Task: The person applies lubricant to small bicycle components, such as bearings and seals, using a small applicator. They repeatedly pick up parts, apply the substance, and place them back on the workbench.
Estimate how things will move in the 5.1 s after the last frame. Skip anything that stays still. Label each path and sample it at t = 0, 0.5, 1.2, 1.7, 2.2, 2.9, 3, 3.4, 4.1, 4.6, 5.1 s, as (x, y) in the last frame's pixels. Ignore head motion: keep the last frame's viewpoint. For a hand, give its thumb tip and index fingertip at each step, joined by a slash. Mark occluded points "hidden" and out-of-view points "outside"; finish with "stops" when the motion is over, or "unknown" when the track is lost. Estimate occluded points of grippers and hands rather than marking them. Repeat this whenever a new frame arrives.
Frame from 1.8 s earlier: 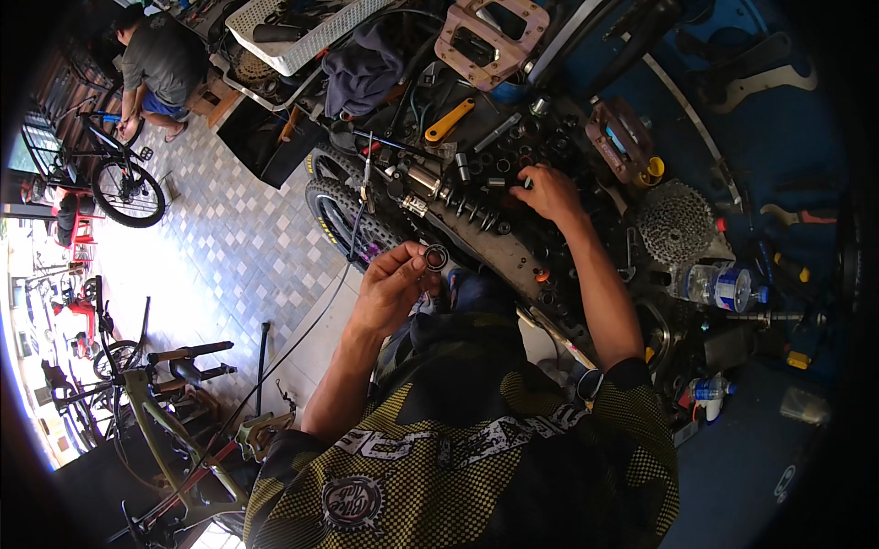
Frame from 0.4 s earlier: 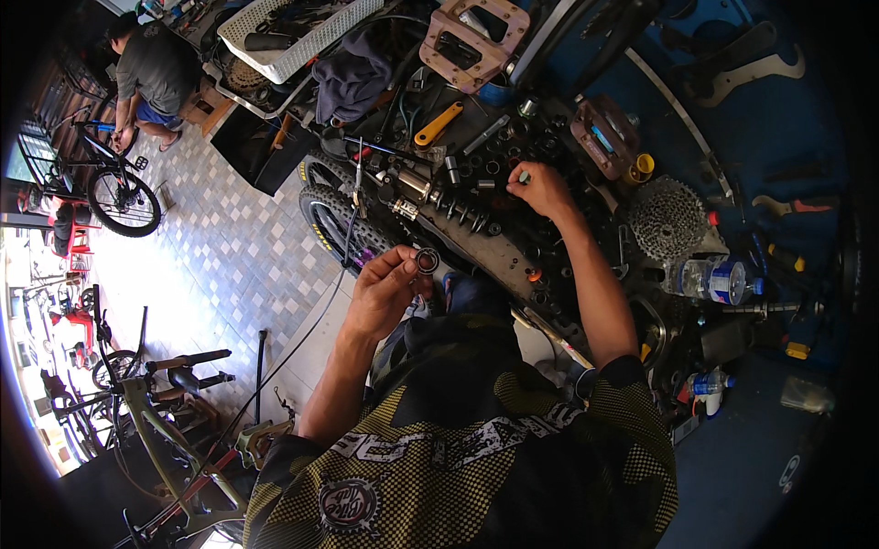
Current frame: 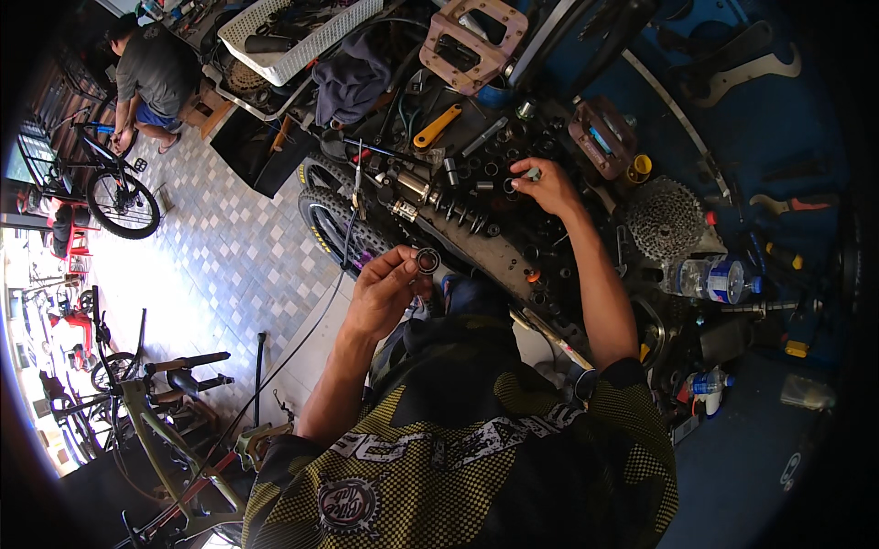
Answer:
small steel cartridge bearing: (427, 259) (430, 253) (430, 259) (432, 248) (430, 252) (433, 280) (436, 282) (439, 283) (437, 281) stops
teal-handled small screwdriver: (532, 174) (488, 237) (474, 252) (477, 251) (488, 255) (517, 261) (513, 264) (501, 283) (510, 278) (501, 278) (494, 302)
black bearing seal ring: (508, 185) (432, 251) (430, 254) (431, 244) (431, 249) hidden hidden hidden hidden hidden hidden
left hand: (409, 262)/(419, 260) (416, 256)/(425, 252) (418, 260)/(423, 256) (423, 253)/(430, 251) (424, 261)/(427, 248) (421, 282)/(426, 275) (422, 287)/(430, 278) (425, 295)/(433, 281) (422, 292)/(431, 278) (427, 292)/(426, 270) (437, 294)/(429, 282)
right hand: (513, 184)/(514, 172) (447, 251)/(445, 239) (438, 257)/(444, 252) (441, 256)/(448, 257) (445, 258)/(450, 249) (471, 265)/(465, 256) (467, 269)/(461, 258) (460, 284)/(449, 263) (465, 293)/(459, 251) (457, 283)/(455, 234) (458, 276)/(469, 244)

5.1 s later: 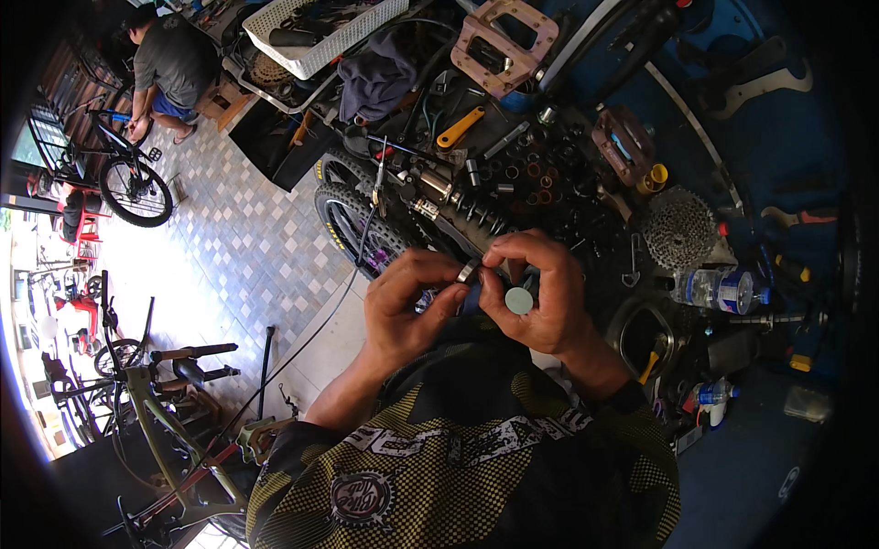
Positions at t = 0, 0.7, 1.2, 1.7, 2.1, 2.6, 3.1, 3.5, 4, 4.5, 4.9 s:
small steel cartridge bearing: (467, 272) (476, 276) (476, 278) (470, 272) (480, 278) (484, 283) (488, 286) (485, 282) (483, 280) (481, 284) (464, 281)
teal-handled small screwdriver: (519, 299) (513, 305) (514, 315) (544, 309) (532, 316) (530, 322) (536, 324) (551, 290) (535, 302) (517, 301) (528, 290)
left hand: (461, 290)/(453, 278) (467, 295)/(461, 278) (467, 295)/(464, 279) (467, 292)/(457, 277) (473, 300)/(466, 282) (477, 303)/(470, 284) (480, 308)/(474, 286) (481, 304)/(472, 283) (482, 301)/(469, 280) (473, 305)/(468, 286) (448, 293)/(450, 284)
right hand: (484, 273)/(499, 241) (478, 285)/(504, 268) (478, 290)/(503, 286) (501, 273)/(527, 273) (486, 293)/(506, 291) (490, 294)/(506, 303) (490, 293)/(511, 304) (505, 277)/(526, 264) (501, 269)/(503, 256) (502, 271)/(505, 261) (531, 258)/(531, 258)

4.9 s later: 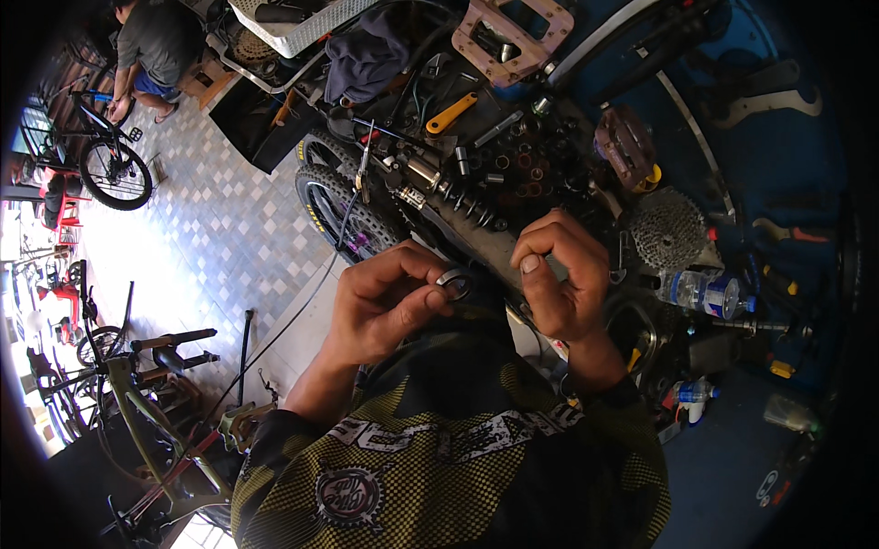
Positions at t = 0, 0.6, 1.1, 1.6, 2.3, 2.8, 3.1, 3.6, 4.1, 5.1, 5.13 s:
small steel cartridge bearing: (455, 283) (461, 274) (460, 281) (460, 246) (457, 261) (459, 266) (455, 270) (452, 273) (453, 283) (459, 288) (459, 288)
teal-handled small screwdriver: (524, 296) (543, 280) (535, 272) (520, 278) (509, 289) (521, 285) (511, 293) (505, 303) (506, 304) (513, 301) (513, 301)
left hand: (438, 296)/(440, 285) (450, 292)/(447, 278) (440, 280)/(452, 271) (439, 248)/(439, 222) (437, 259)/(436, 247) (437, 272)/(432, 254) (435, 262)/(434, 246) (429, 261)/(433, 250) (424, 259)/(436, 258) (442, 280)/(407, 258) (442, 282)/(408, 260)
right hand: (527, 261)/(527, 262) (489, 277)/(485, 255) (491, 258)/(489, 244) (461, 275)/(477, 258) (454, 288)/(474, 272) (466, 290)/(483, 279) (459, 294)/(478, 279) (453, 300)/(473, 285) (454, 311)/(473, 295) (459, 312)/(483, 298) (460, 314)/(482, 299)

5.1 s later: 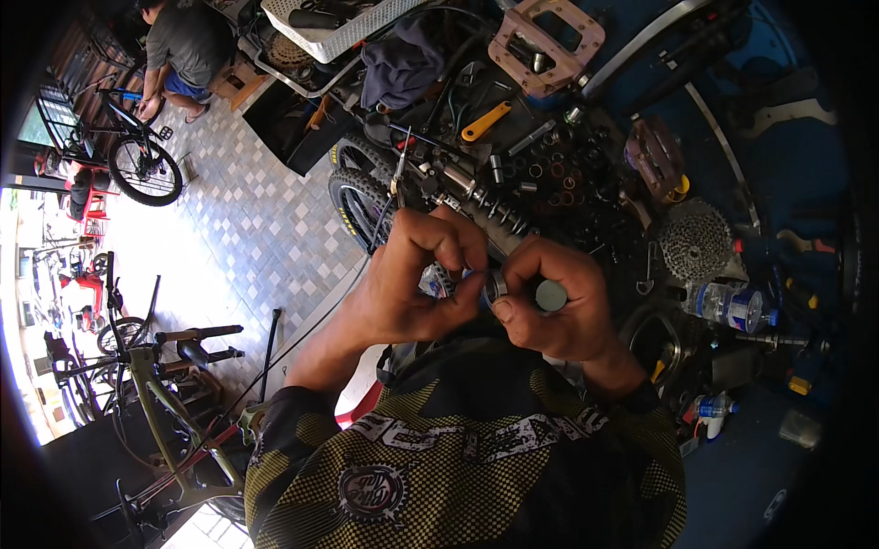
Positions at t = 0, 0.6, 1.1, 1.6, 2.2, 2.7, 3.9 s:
small steel cartridge bearing: (496, 285) (494, 281) (491, 280) (490, 277) (495, 269) (504, 272) (540, 238)
teal-handled small screwdriver: (551, 295) (548, 286) (542, 285) (542, 281) (548, 269) (555, 261) (622, 295)
black bearing seal ring: hidden hidden hidden hidden hidden (501, 272) (540, 238)
left hand: (479, 280)/(449, 256) (476, 270)/(442, 253) (477, 269)/(441, 253) (479, 266)/(442, 256) (481, 258)/(448, 267) (451, 254)/(417, 254) (526, 227)/(536, 231)
right hand: (495, 311)/(517, 297) (495, 306)/(515, 293) (491, 303)/(509, 292) (490, 304)/(509, 289) (495, 298)/(513, 283) (503, 285)/(523, 277) (677, 371)/(685, 369)

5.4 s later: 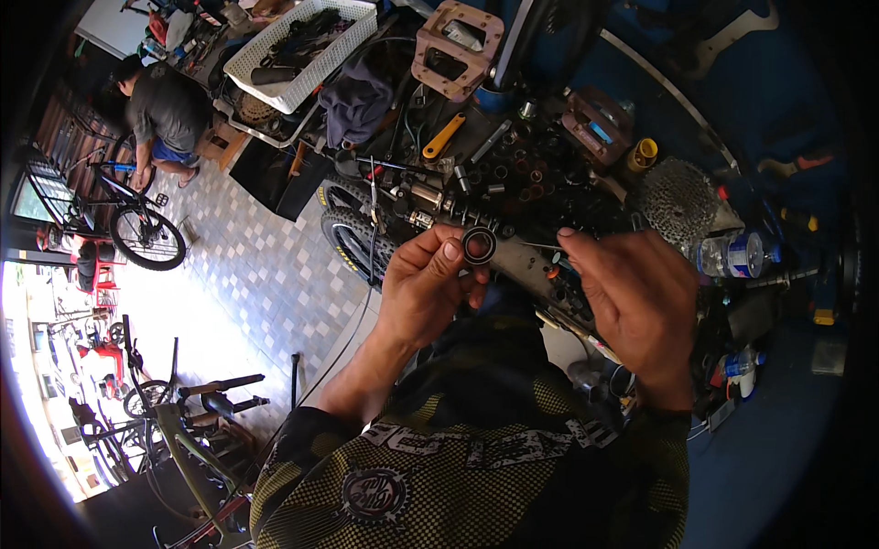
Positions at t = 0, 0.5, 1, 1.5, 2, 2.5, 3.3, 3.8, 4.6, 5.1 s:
small steel cartridge bearing: (478, 246) (469, 251) (464, 243) (461, 264) (464, 281) (467, 256) (463, 239) (463, 239) (456, 235) (455, 239)
black bearing seal ring: (478, 246) (469, 251) (464, 243) (463, 264) (465, 260) (468, 256) (474, 252) (475, 245) (467, 245) (464, 246)
thin purple-handled metal blade tool: (552, 248) (517, 243) (570, 270) (507, 244) (524, 277) (525, 234) (524, 264) (544, 247) (543, 217) (535, 223)
left hand: (441, 241)/(466, 241) (435, 255)/(454, 248) (440, 249)/(459, 244) (449, 278)/(457, 267) (448, 302)/(463, 290) (431, 252)/(461, 257) (450, 262)/(460, 240) (458, 260)/(460, 241) (440, 245)/(453, 232) (439, 247)/(448, 237)
right hand: (593, 263)/(572, 235) (563, 268)/(533, 234) (534, 266)/(520, 235) (551, 256)/(521, 230) (555, 263)/(528, 255) (549, 236)/(532, 216) (503, 267)/(498, 238) (493, 256)/(490, 227) (525, 188)/(501, 201) (494, 245)/(497, 148)

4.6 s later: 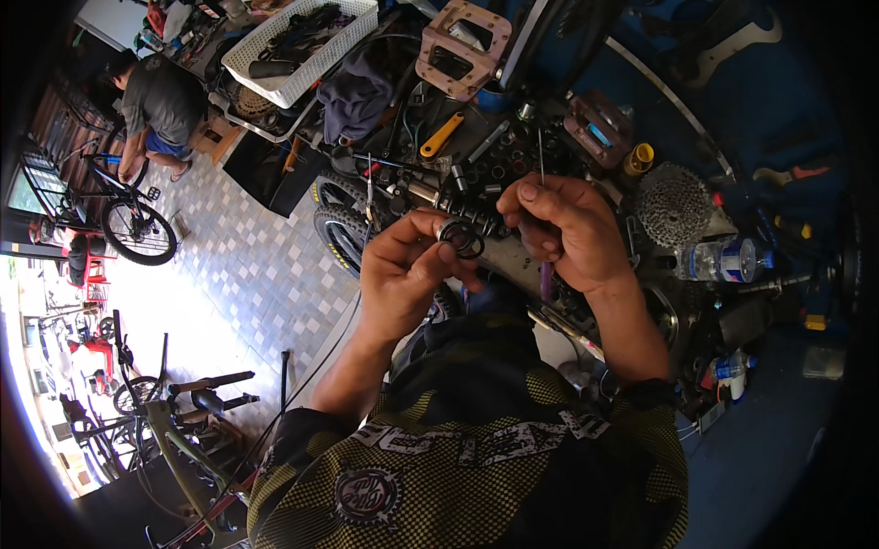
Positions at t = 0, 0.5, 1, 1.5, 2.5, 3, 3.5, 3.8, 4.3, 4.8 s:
small steel cartridge bearing: (457, 236) (456, 240) (459, 237) (460, 229) (359, 237) (365, 235) (373, 242) (404, 250) (421, 251) (416, 242)
black bearing seal ring: (468, 246) (465, 246) (462, 238) (461, 232) (359, 237) (365, 235) (373, 242) (404, 250) (423, 253) (418, 243)
thin purple-handled metal blade tool: (544, 220) (537, 225) (524, 226) (516, 220) (459, 282) (449, 306) (461, 305) (460, 254) (454, 240) (461, 240)
left hand: (441, 245)/(454, 232) (439, 248)/(448, 237) (444, 244)/(455, 230) (443, 236)/(451, 219) (355, 245)/(361, 239) (362, 241)/(367, 237) (360, 250)/(371, 247) (389, 255)/(398, 254) (405, 250)/(422, 254) (400, 248)/(410, 244)
right hand: (527, 190)/(503, 202) (497, 246)/(500, 149) (477, 247)/(483, 158) (470, 242)/(487, 161) (462, 288)/(466, 232) (449, 310)/(450, 269) (455, 309)/(467, 280) (428, 263)/(436, 259) (433, 247)/(438, 259) (432, 249)/(433, 252)

